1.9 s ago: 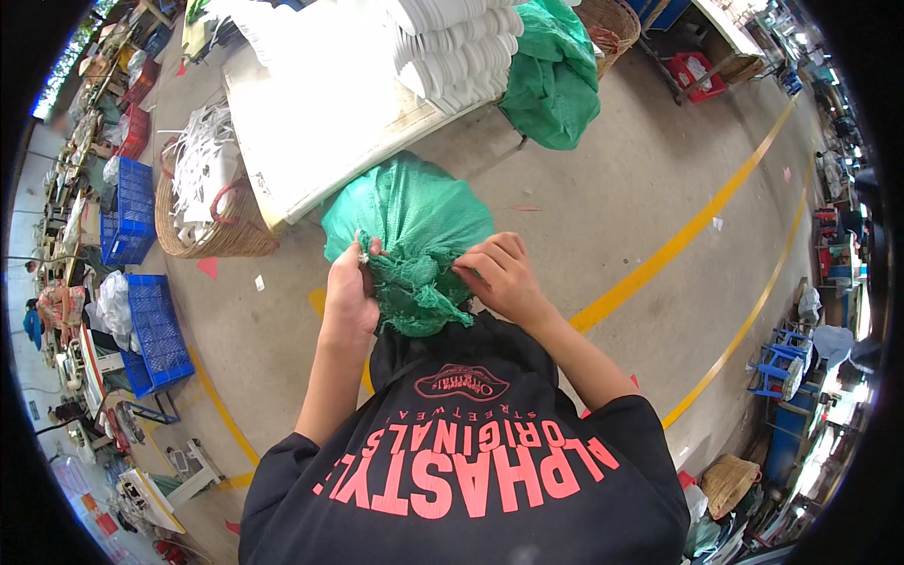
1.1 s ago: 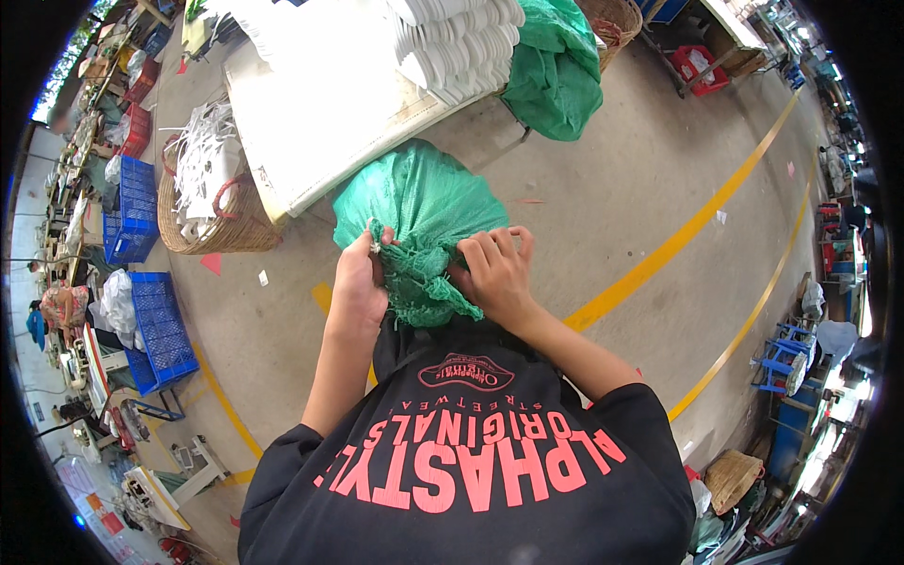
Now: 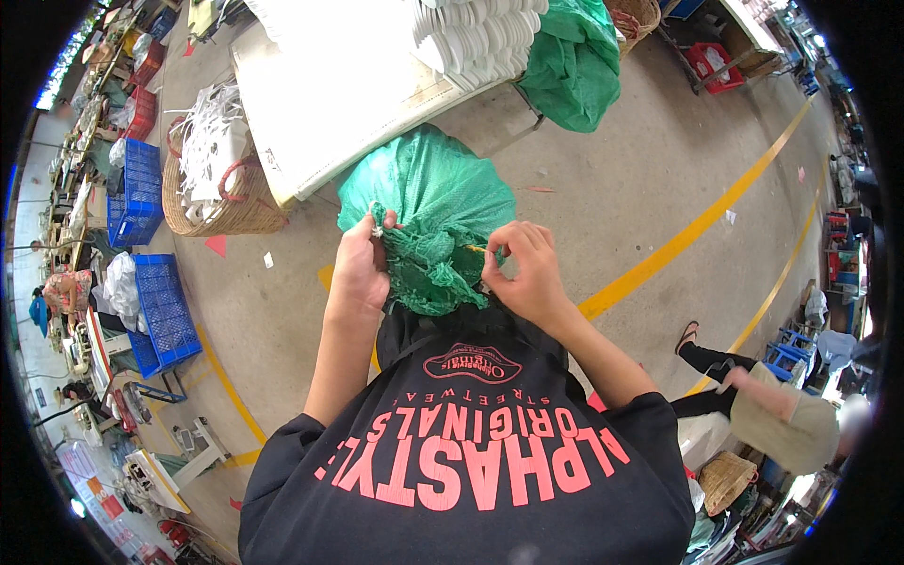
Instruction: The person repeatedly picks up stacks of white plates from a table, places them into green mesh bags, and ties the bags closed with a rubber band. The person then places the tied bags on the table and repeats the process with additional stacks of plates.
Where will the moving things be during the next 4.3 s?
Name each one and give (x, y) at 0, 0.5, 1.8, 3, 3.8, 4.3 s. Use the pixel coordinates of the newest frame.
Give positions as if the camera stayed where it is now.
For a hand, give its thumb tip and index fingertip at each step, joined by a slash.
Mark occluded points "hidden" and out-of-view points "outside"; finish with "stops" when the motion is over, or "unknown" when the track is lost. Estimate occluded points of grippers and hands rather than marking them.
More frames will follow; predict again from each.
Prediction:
full green woven sack: (427, 209) (427, 208) (424, 220) (394, 182) stops
yellow rubber band: (476, 249) (496, 237) (435, 193) (364, 187) (370, 194) (372, 198)
left hand: (365, 209)/(383, 213) (365, 206)/(382, 217) (395, 204)/(410, 221) (316, 175)/(317, 168) (382, 179)/(389, 186) (358, 189)/(369, 196)
right hand: (492, 257)/(497, 249) (528, 236)/(529, 232) (472, 197)/(472, 175) (408, 196)/(402, 181) (385, 190)/(380, 181) (372, 200)/(377, 197)

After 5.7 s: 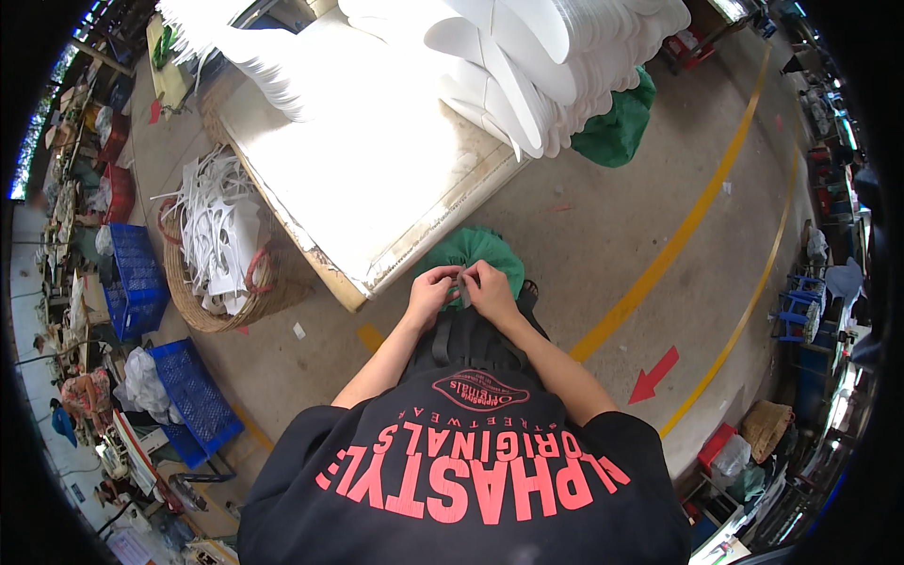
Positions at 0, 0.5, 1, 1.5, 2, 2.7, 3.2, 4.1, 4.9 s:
small white label tag: (463, 291) (462, 292) (461, 281) (461, 283) (464, 284) (456, 285) (447, 275) (452, 283) (432, 287)
left hand: (457, 277)/(460, 269) (460, 276)/(457, 269) (451, 280)/(449, 272) (450, 275)/(449, 270) (455, 286)/(458, 286) (447, 287)/(450, 262) (442, 293)/(439, 258) (458, 285)/(459, 285) (428, 291)/(430, 289)

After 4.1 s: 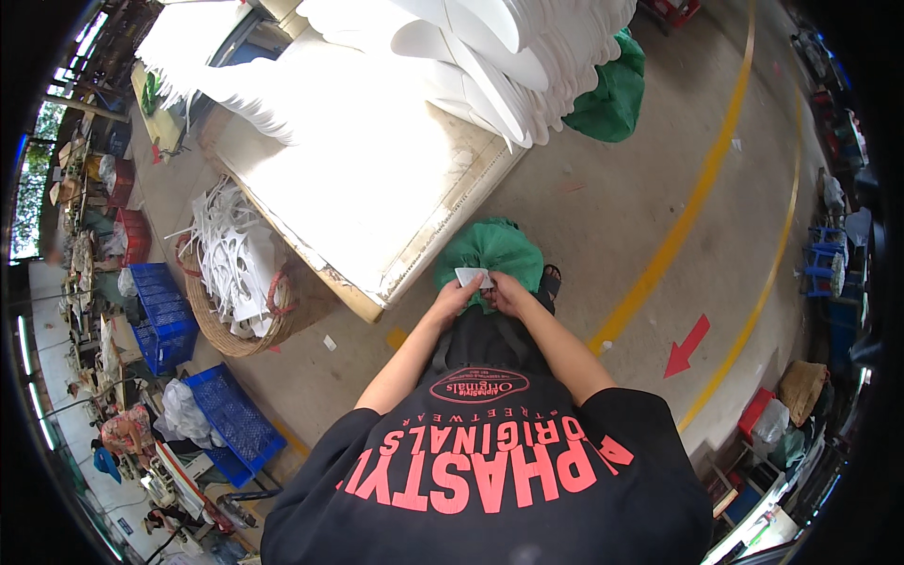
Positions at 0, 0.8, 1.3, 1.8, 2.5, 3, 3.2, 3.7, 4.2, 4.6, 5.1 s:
small white label tag: (473, 278) (453, 285) (445, 296) hidden hidden hidden hidden (507, 248) stops
loose green woven sack: (610, 96) (610, 96) (610, 96) (610, 96) (610, 96) (610, 96) (610, 96) (610, 96) (610, 96) (594, 29) (695, 50)
left hand: (475, 282)/(477, 282) (444, 294)/(446, 290) (438, 297)/(441, 292) (387, 281)/(364, 259) (399, 277)/(370, 253) unknown
right hand: (487, 272)/(478, 279) (469, 279)/(469, 271) (480, 283)/(473, 277) (494, 285)/(500, 264) (522, 271)/(528, 269) (526, 262)/(529, 260) (553, 266)/(558, 264) (586, 203)/(584, 202) (632, 68)/(629, 50) (661, 22)/(647, 12) (769, 72)/(765, 71)

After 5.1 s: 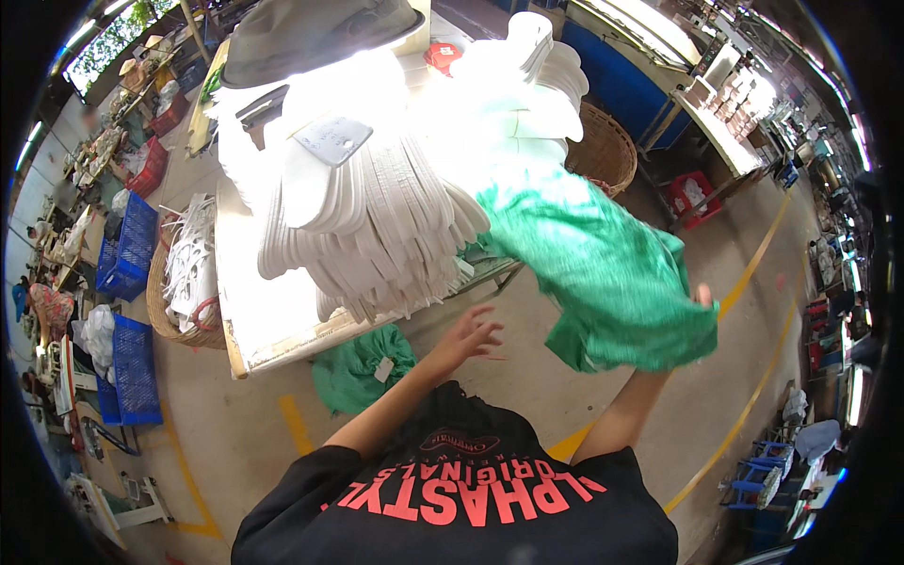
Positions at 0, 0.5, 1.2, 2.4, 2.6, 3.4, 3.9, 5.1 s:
loose green woven sack: (607, 275) (554, 375) (538, 358) (573, 281) (574, 260) (603, 228) (608, 220) (592, 225)
worn white paper tag: hidden hidden hidden (592, 225) (602, 224) (614, 169) (614, 177) (602, 183)
left hand: (489, 326)/(492, 309) (520, 339)/(522, 322) (482, 346)/(483, 341) (559, 238)/(558, 226) (565, 208)/(547, 190) (605, 184)/(594, 180) (604, 192)/(601, 180) (589, 174)/(586, 179)
right hand: (698, 310)/(691, 309) (635, 354)/(634, 344) (607, 358)/(590, 354) (585, 246)/(585, 203) (591, 210)/(587, 200) (611, 172)/(609, 165) (609, 178)/(603, 173) (595, 175)/(589, 176)

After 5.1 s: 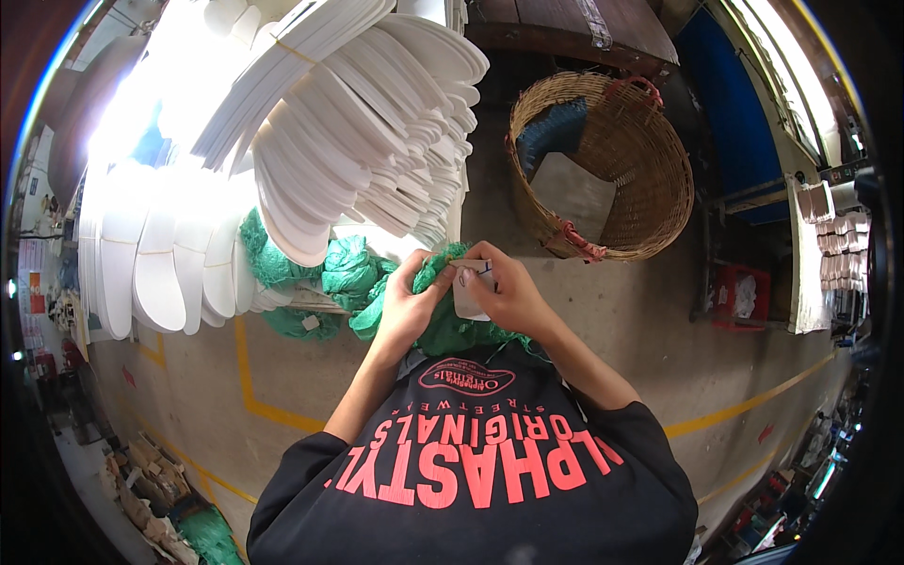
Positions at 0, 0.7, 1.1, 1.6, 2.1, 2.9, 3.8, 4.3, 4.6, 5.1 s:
loose green woven sack: (445, 325) (449, 309) (445, 329) (429, 334) (347, 364) (294, 419) (247, 423) (185, 355) (181, 351) (181, 421)
worn white paper tag: (473, 290) (521, 264) hidden hidden hidden hidden hidden hidden hidden hidden
white handwritten tag with hole: hidden hidden hidden hidden hidden hidden (203, 429) (110, 319) (111, 280) (135, 420)
banded stack of white insoles: (127, 247) (127, 247) (127, 247) (127, 247) (127, 247) (127, 247) (127, 247) (127, 247) (122, 253) (121, 387)
left hand: (452, 269)/(451, 271) (416, 252)/(418, 244) (398, 275)/(396, 267) (385, 304)/(375, 274) (280, 391)/(284, 374) (269, 451)/(248, 428) (203, 426)/(213, 405) (105, 331)/(113, 309) (103, 290)/(116, 272) (127, 427)/(124, 398)
right hand: (466, 274)/(462, 268) (520, 257)/(517, 258) (591, 219)/(592, 221) (434, 322)/(437, 306) (390, 303)/(362, 290) (161, 347)/(131, 321) (214, 436)/(198, 440) (125, 283)/(164, 198) (122, 282)/(146, 216) (121, 388)/(129, 360)

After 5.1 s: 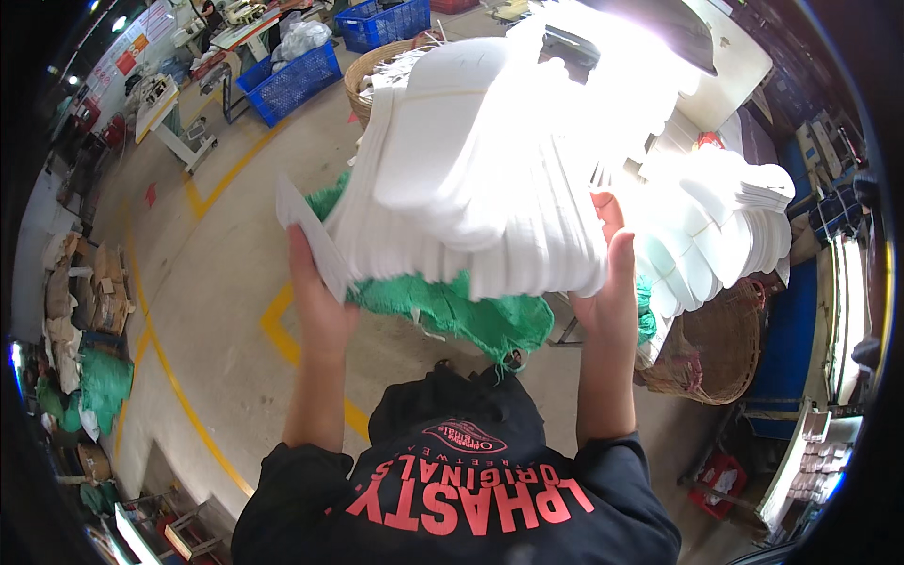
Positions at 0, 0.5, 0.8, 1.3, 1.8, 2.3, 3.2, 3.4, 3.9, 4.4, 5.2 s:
loose green woven sack: (445, 308) (388, 370) (405, 379) (440, 345) (531, 327) (497, 316) (463, 356) (445, 353) (450, 318) (475, 299) (411, 326)
white handwritten tag with hole: (314, 240) (357, 384) (368, 361) (399, 282) (481, 326) (447, 262) (419, 359) (391, 340) (413, 273) (419, 285) (359, 302)
banded stack of white insoles: (459, 191) (414, 283) (434, 311) (577, 370) (521, 372) (512, 334) hidden hidden hidden hidden hidden
banded stack of white insoles: hidden (549, 148) (549, 148) (549, 148) (549, 148) (549, 148) (556, 145) (573, 163) (558, 299) (478, 388) (446, 350)
left hand: (292, 236)/(319, 198) (316, 364)/(369, 329) (327, 334)/(373, 321) (374, 269)/(405, 269) (477, 315)/(485, 332) (432, 255)/(456, 247) (401, 356)/(427, 353) (372, 336)/(404, 329) (388, 266)/(426, 262) (392, 272)/(427, 272) (331, 295)/(366, 280)
right hand: (626, 219)/(572, 195) (497, 268)/(460, 263) (482, 318)/(468, 298) (552, 350)/(531, 340) (547, 384)/(525, 376) (554, 354)/(544, 354) (595, 186)/(630, 164) (634, 215)/(657, 191) (643, 320)/(625, 284) (540, 348)/(513, 349) (490, 348)/(500, 338)

